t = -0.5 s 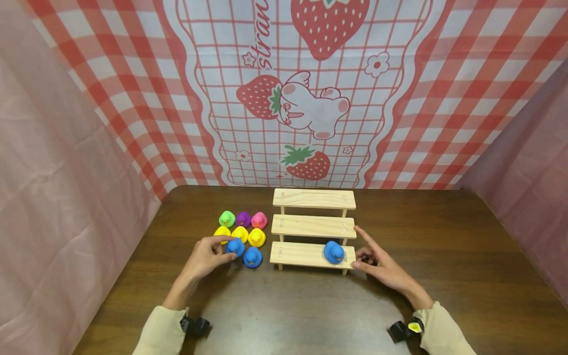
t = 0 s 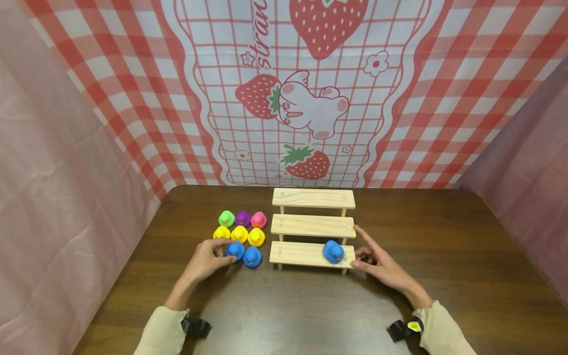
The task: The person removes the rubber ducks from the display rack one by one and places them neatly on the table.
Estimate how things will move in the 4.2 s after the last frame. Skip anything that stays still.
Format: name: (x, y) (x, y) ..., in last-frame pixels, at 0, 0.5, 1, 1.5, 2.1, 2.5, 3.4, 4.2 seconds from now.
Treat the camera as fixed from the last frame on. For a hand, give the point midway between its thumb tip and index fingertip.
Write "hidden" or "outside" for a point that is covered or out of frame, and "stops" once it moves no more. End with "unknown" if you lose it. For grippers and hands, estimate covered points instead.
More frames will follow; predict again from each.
left hand: (245, 250) (244, 252) (244, 253) (244, 254) (244, 249) (252, 245) (304, 247) (340, 251)

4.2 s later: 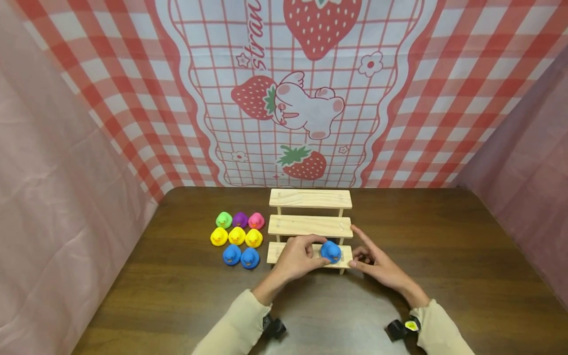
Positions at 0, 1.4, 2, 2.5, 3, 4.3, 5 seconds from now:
blue rubber duck: (330, 252) (331, 253) (326, 255) (315, 252) (298, 251) (244, 242) (217, 243)
left hand: (337, 251) (342, 253) (339, 255) (326, 254) (310, 252) (253, 244) (226, 244)

